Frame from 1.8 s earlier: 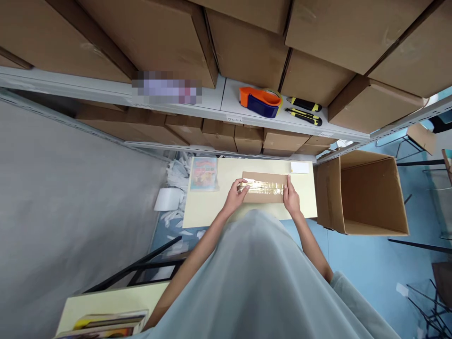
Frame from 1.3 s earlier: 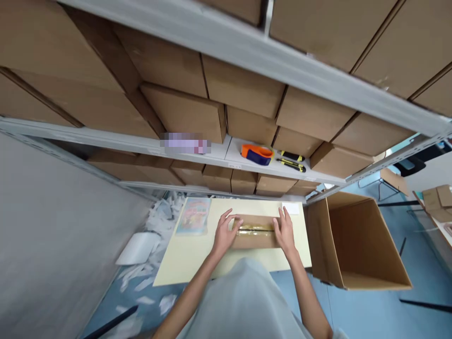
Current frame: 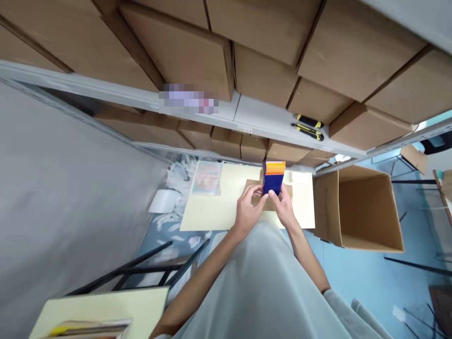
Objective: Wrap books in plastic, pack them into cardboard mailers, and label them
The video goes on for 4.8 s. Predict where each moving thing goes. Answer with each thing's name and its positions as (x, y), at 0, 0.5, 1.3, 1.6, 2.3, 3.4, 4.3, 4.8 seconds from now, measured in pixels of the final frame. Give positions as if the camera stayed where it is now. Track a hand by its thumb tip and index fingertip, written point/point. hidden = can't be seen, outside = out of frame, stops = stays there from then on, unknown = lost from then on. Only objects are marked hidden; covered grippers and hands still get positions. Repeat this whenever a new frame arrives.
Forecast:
orange and blue tape dispenser: (273, 177) (268, 194) (274, 211) (276, 216) (270, 222) (278, 210) (269, 193) (268, 194)
left hand: (266, 193)/(264, 187) (255, 207)/(253, 198) (254, 222)/(260, 210) (256, 228)/(261, 220) (245, 226)/(249, 227) (235, 198)/(233, 201) (243, 192)/(241, 191) (238, 191)/(239, 190)
right hand: (270, 190)/(269, 182) (260, 204)/(257, 199) (274, 220)/(272, 219) (277, 222)/(275, 225) (268, 232)/(269, 229) (278, 220)/(290, 221) (269, 200)/(281, 204) (266, 202)/(279, 205)

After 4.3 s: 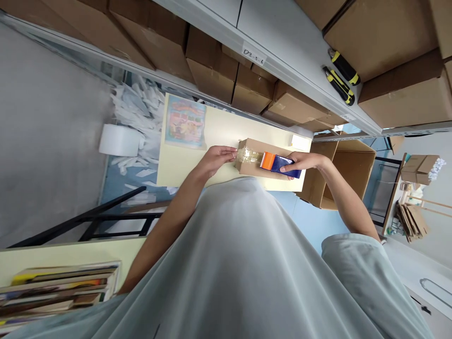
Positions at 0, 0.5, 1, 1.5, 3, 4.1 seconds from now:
small cardboard box: (264, 158) (264, 158) (268, 159) (266, 161) (262, 158) (272, 168)
orange and blue tape dispenser: (280, 165) (278, 166) (278, 166) (305, 171) (303, 167) (294, 40)
left hand: (242, 155)/(237, 152) (234, 152)/(233, 150) (253, 151)/(245, 144) (253, 150)/(247, 146) (250, 150)/(245, 151) (299, 90)/(305, 58)
right hand: (280, 174)/(290, 178) (278, 177)/(288, 179) (276, 177)/(285, 176) (308, 180)/(311, 181) (302, 172)/(303, 173) (307, 62)/(303, 53)

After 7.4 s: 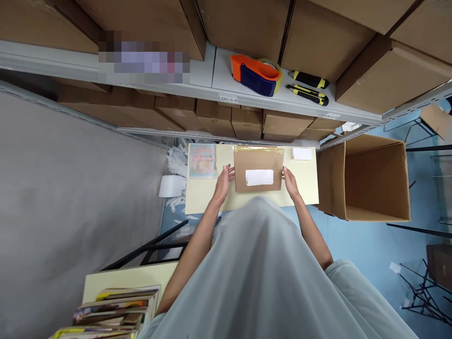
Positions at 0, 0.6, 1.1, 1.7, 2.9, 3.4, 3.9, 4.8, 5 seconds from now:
small cardboard box: (258, 169) (258, 172) (258, 171) (262, 169) (272, 170) stops
colorful book in plastic sleeve: (203, 160) (203, 160) (203, 160) (203, 160) (203, 160) (202, 160) (189, 152) (261, 180) (263, 180)
left hand: (224, 165)/(231, 164) (242, 181)/(231, 173) (243, 182)/(230, 165) (217, 179)/(212, 173) (199, 169)/(187, 168) (199, 170)/(191, 170) (188, 166)/(174, 166) (245, 181)/(246, 177) (253, 185)/(251, 180)
right hand: (285, 167)/(279, 167) (282, 176)/(284, 173) (273, 180)/(280, 170) (287, 174)/(293, 169) (230, 178)/(235, 177) (242, 184)/(242, 182) (255, 184)/(252, 181) (282, 181)/(275, 187) (286, 182)/(275, 187)

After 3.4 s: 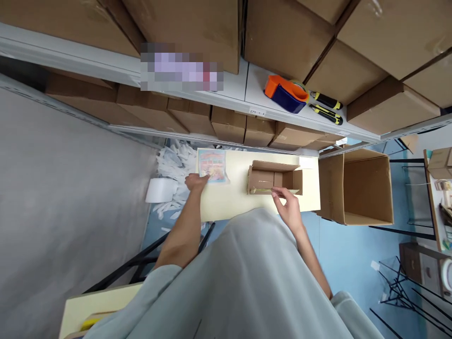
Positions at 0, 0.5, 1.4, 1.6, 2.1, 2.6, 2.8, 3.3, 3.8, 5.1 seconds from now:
small cardboard box: (274, 179) (274, 179) (274, 179) (274, 179) (274, 179) (274, 179) (266, 176) (267, 176) (265, 179) (262, 181)
colorful book in plastic sleeve: (213, 166) (216, 160) (295, 190) (297, 190) (298, 190) (306, 183) (302, 172) (267, 181) (265, 185) (275, 181)
left hand: (210, 176)/(201, 176) (216, 174)/(201, 174) (285, 191)/(276, 187) (290, 195)/(281, 190) (296, 200)/(281, 191) (287, 196)/(278, 184) (267, 194)/(266, 183) (260, 201)/(265, 201) (260, 201)/(264, 202) (260, 191)/(256, 178)
right hand: (274, 193)/(270, 191) (288, 193)/(283, 190) (318, 193)/(306, 196) (322, 193)/(307, 197) (330, 198)/(322, 192) (322, 192)/(316, 186) (323, 183)/(315, 178) (281, 182)/(275, 182) (276, 181)/(271, 180) (291, 194)/(291, 183)

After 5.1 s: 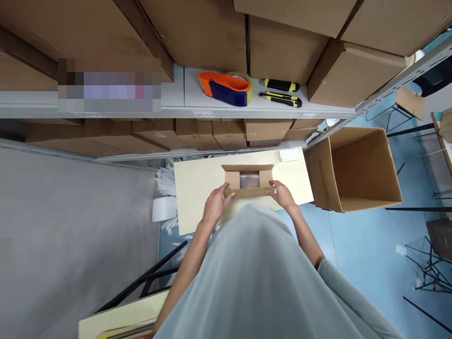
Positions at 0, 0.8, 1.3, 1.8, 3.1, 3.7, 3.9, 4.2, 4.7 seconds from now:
orange and blue tape dispenser: (225, 89) (225, 89) (225, 89) (225, 89) (225, 89) (225, 89) (225, 89) (225, 89) (217, 82)
left hand: (233, 194)/(228, 182) (229, 185)/(230, 184) (229, 183)/(229, 183) (225, 182)/(228, 182) (226, 185)/(228, 182) (226, 187)/(227, 184) (222, 187)/(225, 183) (222, 156)/(227, 150) (219, 121)/(225, 112)
right hand: (269, 191)/(268, 180) (272, 183)/(270, 182) (271, 180)/(271, 179) (272, 181)/(271, 180) (272, 181)/(271, 180) (271, 183)/(269, 182) (268, 179)/(264, 179) (251, 133)/(248, 131) (230, 97)/(226, 85)

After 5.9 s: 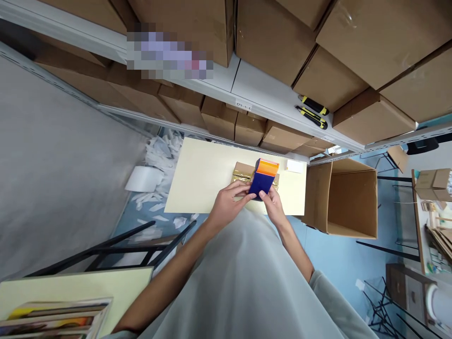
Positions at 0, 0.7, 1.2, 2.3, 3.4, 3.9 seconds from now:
orange and blue tape dispenser: (263, 179) (258, 192) (261, 200) (273, 184) (267, 184) (268, 188)
left hand: (257, 193)/(257, 190) (246, 181)/(249, 169) (248, 192)/(250, 194) (224, 172)/(224, 173) (234, 175)/(237, 178) (237, 175)/(238, 183)
right hand: (258, 191)/(254, 182) (252, 206)/(257, 197) (257, 214)/(262, 207) (266, 190)/(277, 190) (259, 191)/(271, 191) (263, 194)/(275, 195)

